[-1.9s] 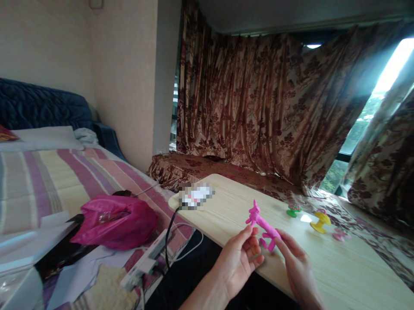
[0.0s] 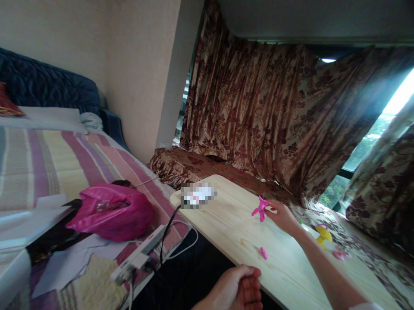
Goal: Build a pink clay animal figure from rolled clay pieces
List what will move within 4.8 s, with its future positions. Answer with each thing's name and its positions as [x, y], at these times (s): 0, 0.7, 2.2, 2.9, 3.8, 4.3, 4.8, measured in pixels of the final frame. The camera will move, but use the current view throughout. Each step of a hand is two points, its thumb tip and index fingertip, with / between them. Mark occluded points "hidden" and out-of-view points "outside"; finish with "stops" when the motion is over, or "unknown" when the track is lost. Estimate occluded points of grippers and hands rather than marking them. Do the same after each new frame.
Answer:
pink clay animal figure: [263, 208] [258, 213] [280, 217] [267, 214] stops
small pink clay roll: [263, 253] [263, 253] [263, 253] [263, 253] [264, 248] [257, 259] [255, 257]
left hand: [254, 269]/[260, 274] [251, 272]/[257, 278] [266, 279]/[268, 280] unknown
right hand: [263, 209]/[259, 205] [262, 214]/[262, 209] [289, 271]/[281, 268] [272, 214]/[272, 208] [270, 251]/[264, 251] [268, 263]/[262, 251] [275, 264]/[269, 264]

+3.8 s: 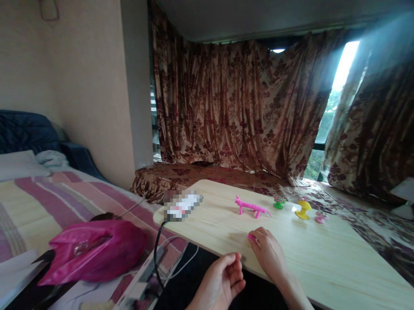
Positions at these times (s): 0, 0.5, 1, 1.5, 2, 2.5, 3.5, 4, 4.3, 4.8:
small pink clay roll: [252, 237] [243, 249] [241, 248] [244, 251] [245, 251] [244, 249] [254, 247] hidden hidden hidden
left hand: [237, 254]/[241, 255] [243, 244]/[246, 247] [244, 242]/[247, 252] [247, 246]/[250, 254] [247, 244]/[248, 257] [244, 244]/[246, 261] [250, 243]/[254, 244] [234, 244]/[239, 244] [237, 251]/[240, 240] [238, 256]/[240, 238]
right hand: [251, 238]/[247, 240] [244, 250]/[238, 241] [249, 249]/[244, 251] [249, 254]/[243, 252] [251, 254]/[244, 250] [254, 250]/[249, 252] [265, 251]/[254, 242] [257, 254]/[249, 246] [251, 262]/[248, 243] [242, 270]/[246, 240]

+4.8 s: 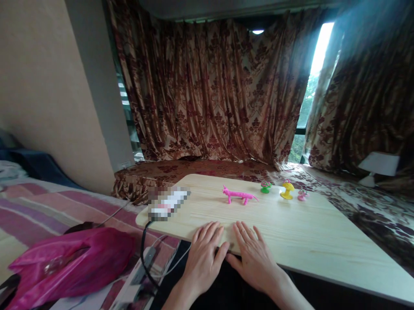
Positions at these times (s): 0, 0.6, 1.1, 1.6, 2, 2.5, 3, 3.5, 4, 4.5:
left hand: [226, 246]/[227, 229] [226, 247]/[228, 230] [226, 247]/[228, 229] [225, 246]/[228, 229] [225, 246]/[228, 229] [224, 245]/[227, 228] [226, 238]/[236, 232] [230, 241]/[238, 236] [236, 245]/[242, 239] [241, 248]/[243, 239]
right hand: [230, 259]/[233, 229] [231, 268]/[233, 229] [230, 280]/[231, 235] [230, 271]/[230, 231] [228, 261]/[230, 225] [226, 256]/[228, 221] [241, 278]/[230, 239] [251, 255]/[238, 239] [246, 251]/[239, 238] [249, 250]/[242, 239]

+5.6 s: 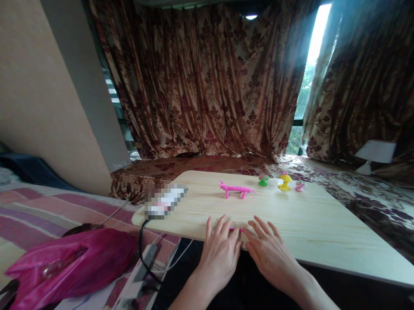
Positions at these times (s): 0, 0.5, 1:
left hand: [241, 241]/[243, 230] [224, 243]/[229, 227] [228, 244]/[230, 230]

